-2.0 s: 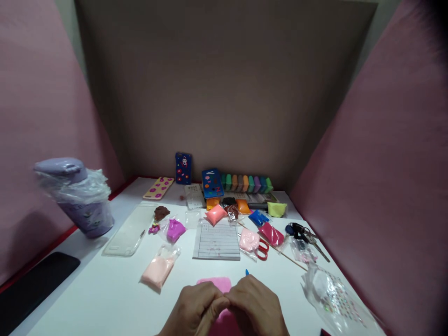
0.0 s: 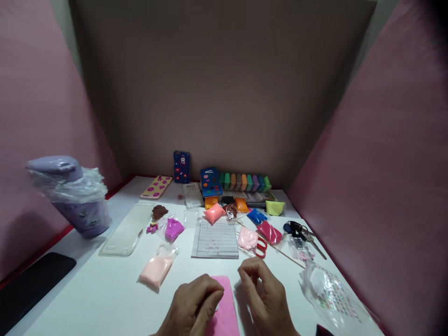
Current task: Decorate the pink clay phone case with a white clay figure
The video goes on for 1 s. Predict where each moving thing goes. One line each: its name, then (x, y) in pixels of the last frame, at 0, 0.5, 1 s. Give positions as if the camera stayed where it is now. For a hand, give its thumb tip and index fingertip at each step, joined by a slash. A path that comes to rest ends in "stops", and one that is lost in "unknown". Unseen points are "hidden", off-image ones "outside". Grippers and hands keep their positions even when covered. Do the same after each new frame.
left hand: (216, 293)/(220, 306) (217, 292)/(223, 298) (222, 296)/(222, 308)
right hand: (246, 273)/(244, 280) (250, 270)/(242, 271) (239, 289)/(232, 292)

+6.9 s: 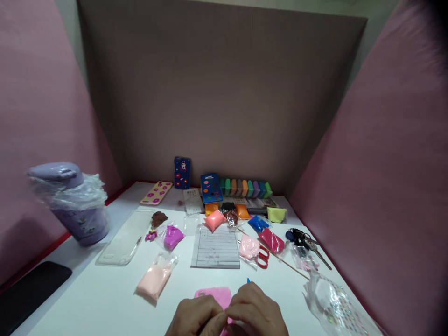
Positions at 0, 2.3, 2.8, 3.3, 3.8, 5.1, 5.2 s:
tiny piece of light pink clay: hidden hidden (227, 313) (228, 314) (230, 311) (232, 302) (232, 302)

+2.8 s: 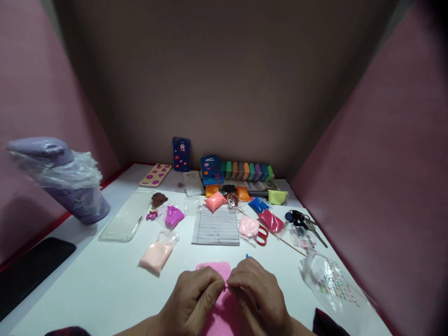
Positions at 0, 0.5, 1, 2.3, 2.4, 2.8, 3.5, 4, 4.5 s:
tiny piece of light pink clay: (226, 284) (226, 285) (229, 282) (231, 275) (231, 275) (230, 276) hidden hidden hidden
left hand: (220, 283)/(220, 304) (221, 282)/(220, 306) (223, 272)/(210, 279) (205, 233)/(205, 249) (205, 230)/(200, 248) (199, 231)/(199, 227) (230, 271)/(220, 293) (233, 276)/(221, 295) (222, 263)/(213, 283)
right hand: (238, 291)/(229, 288) (237, 290)/(228, 287) (239, 286)/(230, 287) (241, 281)/(235, 285) (241, 281)/(234, 284) (241, 280)/(233, 281) (236, 284)/(227, 284) (235, 284)/(228, 287) (236, 279)/(231, 285)

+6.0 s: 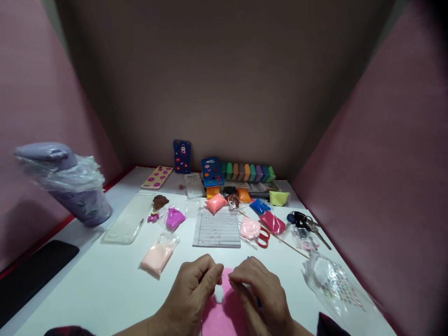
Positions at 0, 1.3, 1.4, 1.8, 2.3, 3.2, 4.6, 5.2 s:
left hand: (223, 265)/(216, 289) (226, 269)/(219, 291) (226, 272)/(219, 295) (226, 270)/(218, 293) (228, 273)/(218, 299) (228, 273)/(224, 298) (230, 278)/(222, 288) (229, 275)/(223, 290)

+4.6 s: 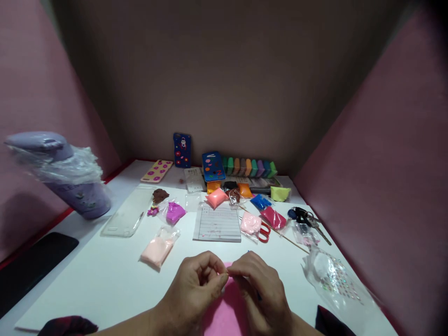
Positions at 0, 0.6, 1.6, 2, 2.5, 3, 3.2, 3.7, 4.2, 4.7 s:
left hand: (231, 272)/(222, 281) (229, 269)/(223, 283) (229, 272)/(223, 288) (227, 265)/(220, 284) (227, 270)/(223, 281) (228, 272)/(226, 287) (229, 276)/(229, 291) (230, 274)/(230, 296) (230, 274)/(225, 292) (229, 271)/(224, 292)
right hand: (241, 281)/(228, 275) (239, 281)/(229, 274) (239, 278)/(233, 277) (249, 259)/(245, 270) (249, 250)/(244, 245) (238, 276)/(229, 268) (238, 277)/(228, 273) (240, 277)/(232, 277) (240, 275)/(235, 283) (239, 276)/(233, 281)

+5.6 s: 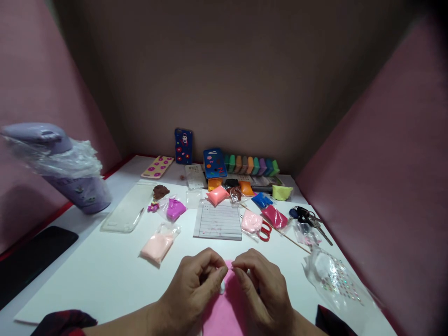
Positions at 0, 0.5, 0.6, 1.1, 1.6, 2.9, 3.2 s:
tiny piece of light pink clay: (233, 268) (230, 268) (229, 269) (232, 267) (229, 270) (224, 264) (234, 253)
left hand: (227, 270)/(223, 282) (227, 271)/(224, 284) (227, 271)/(224, 284) (226, 267)/(223, 281) (225, 271)/(227, 281) (221, 265)/(220, 280) (219, 263)/(217, 279)
right hand: (241, 272)/(235, 273) (239, 276)/(231, 270) (239, 275)/(232, 272) (241, 277)/(234, 272) (238, 278)/(232, 274) (231, 269)/(228, 276) (237, 253)/(238, 264)

